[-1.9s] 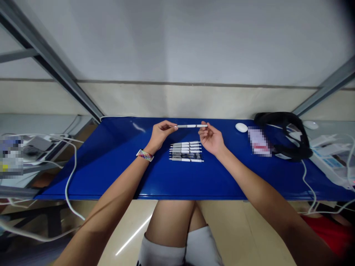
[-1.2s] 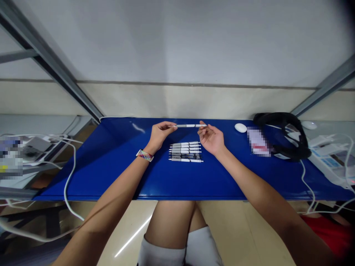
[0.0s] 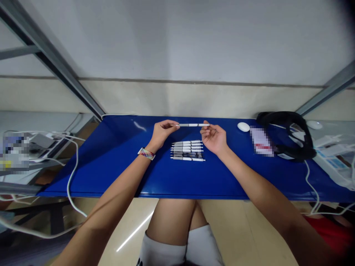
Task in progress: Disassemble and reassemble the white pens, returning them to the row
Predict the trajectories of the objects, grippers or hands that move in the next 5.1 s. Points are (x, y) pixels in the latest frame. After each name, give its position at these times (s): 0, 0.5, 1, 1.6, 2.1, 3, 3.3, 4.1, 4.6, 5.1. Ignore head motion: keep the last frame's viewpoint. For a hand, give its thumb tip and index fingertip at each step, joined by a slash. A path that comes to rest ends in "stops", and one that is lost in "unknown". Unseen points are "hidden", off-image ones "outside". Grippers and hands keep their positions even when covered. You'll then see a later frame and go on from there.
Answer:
white pen with grey grip: (192, 125) (193, 125) (192, 125) (192, 125) (193, 125) (194, 125) (188, 127) (186, 139) stops
left hand: (180, 127)/(178, 125) (180, 127)/(178, 125) (180, 127)/(179, 125) (180, 127)/(178, 125) (180, 127)/(178, 125) (181, 128)/(179, 126) (179, 129)/(177, 127) (176, 139)/(177, 140) stops
right hand: (209, 126)/(207, 120) (210, 125)/(207, 120) (209, 125)/(207, 121) (208, 125)/(206, 119) (208, 123)/(206, 119) (213, 115)/(204, 121) (200, 127)/(199, 126) (196, 136)/(195, 138) stops

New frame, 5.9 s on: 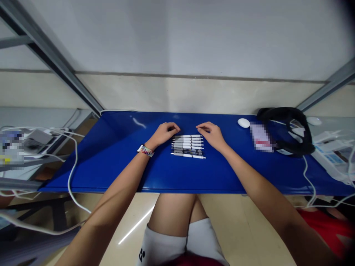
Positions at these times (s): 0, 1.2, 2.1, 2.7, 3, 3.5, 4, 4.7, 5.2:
white pen with grey grip: (188, 155) (188, 155) (188, 155) (187, 155) (187, 158) (191, 147) (188, 116) (186, 121) (185, 122)
left hand: (179, 130)/(181, 133) (172, 119)/(180, 126) (173, 120)/(179, 127) (169, 120)/(174, 126) (168, 120)/(174, 126) (174, 120)/(180, 127) (182, 116)/(183, 118) (180, 122)/(179, 120) (175, 117)/(175, 126)
right hand: (198, 129)/(195, 129) (199, 128)/(194, 126) (197, 129)/(193, 129) (188, 164)/(180, 163) (191, 162)/(183, 160) (192, 151)/(191, 151) (198, 116)/(198, 117) (199, 120)/(198, 119) (196, 122)/(195, 121)

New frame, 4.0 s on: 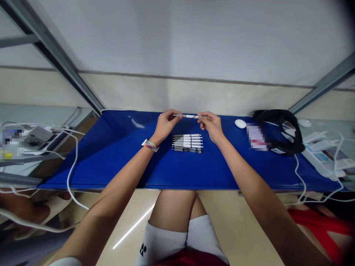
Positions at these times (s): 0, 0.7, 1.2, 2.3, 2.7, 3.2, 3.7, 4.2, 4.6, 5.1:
left hand: (183, 115)/(183, 117) (181, 121)/(180, 119) (176, 116)/(176, 125) (179, 120)/(177, 117) (178, 121)/(174, 116) (172, 118)/(171, 116) (173, 119)/(172, 119) (171, 118)/(171, 120) stops
right hand: (198, 116)/(198, 116) (198, 120)/(198, 119) (196, 122)/(195, 120) (198, 120)/(198, 120) (199, 120)/(199, 119) (203, 118)/(202, 118) (209, 118)/(208, 117) (212, 118)/(211, 117) stops

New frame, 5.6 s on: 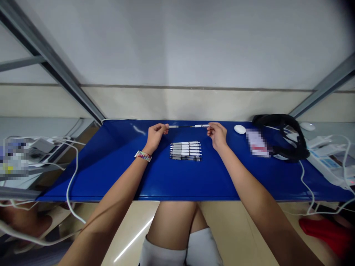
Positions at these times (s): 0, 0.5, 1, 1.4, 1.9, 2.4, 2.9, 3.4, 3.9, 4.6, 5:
left hand: (169, 124)/(168, 131) (175, 127)/(173, 135) (176, 129)/(176, 128) (177, 133)/(176, 122) (177, 132)/(177, 131) stops
right hand: (210, 125)/(210, 124) (199, 127)/(199, 126) (197, 127)/(199, 128) (197, 128)/(198, 128) (196, 128)/(197, 128) (196, 128)/(197, 129) (201, 125)/(196, 123) (202, 124)/(200, 123) stops

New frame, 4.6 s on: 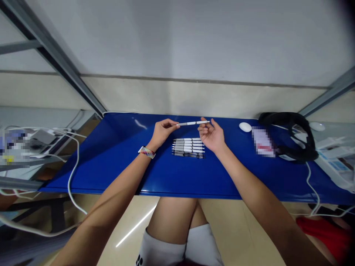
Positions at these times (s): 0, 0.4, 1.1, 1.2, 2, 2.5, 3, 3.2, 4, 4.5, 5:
white pen with grey grip: (192, 123) (192, 123) (192, 123) (192, 123) (192, 123) (192, 123) (191, 123) (191, 123) (190, 124) (189, 134) (188, 137)
left hand: (181, 126)/(179, 125) (181, 126)/(179, 125) (181, 126)/(179, 125) (181, 126)/(178, 125) (181, 126)/(178, 125) (180, 126)/(179, 124) (180, 126)/(179, 124) (180, 125)/(178, 124) (179, 126)/(176, 125) (178, 133)/(179, 135) (178, 137)/(179, 138)
right hand: (209, 118)/(204, 118) (207, 120)/(205, 118) (209, 119)/(205, 118) (207, 121)/(205, 119) (207, 121)/(206, 119) (207, 118)/(205, 119) (206, 118)/(204, 119) (206, 118)/(204, 119) (203, 123)/(201, 121) (199, 134)/(197, 134) (198, 135)/(197, 136)

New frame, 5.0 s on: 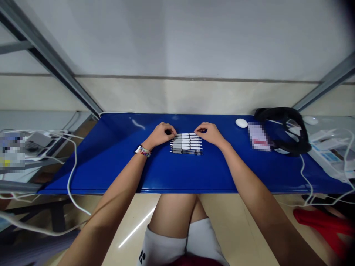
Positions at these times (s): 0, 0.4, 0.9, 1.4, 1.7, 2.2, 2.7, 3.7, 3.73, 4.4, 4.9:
left hand: (176, 135)/(177, 137) (176, 134)/(177, 135) (175, 122)/(181, 125) (172, 118)/(179, 124) (173, 118)/(179, 124) (173, 119)/(178, 124) (173, 119)/(178, 125) (175, 120)/(181, 128) (175, 121)/(181, 128) (188, 127)/(192, 125) (158, 177)/(169, 169)
right hand: (196, 132)/(194, 134) (196, 133)/(194, 134) (200, 123)/(197, 122) (197, 125)/(193, 123) (197, 125)/(192, 124) (197, 127)/(192, 126) (196, 127)/(191, 127) (195, 129)/(190, 129) (195, 129)/(190, 129) (191, 125)/(183, 126) (159, 182)/(146, 194)

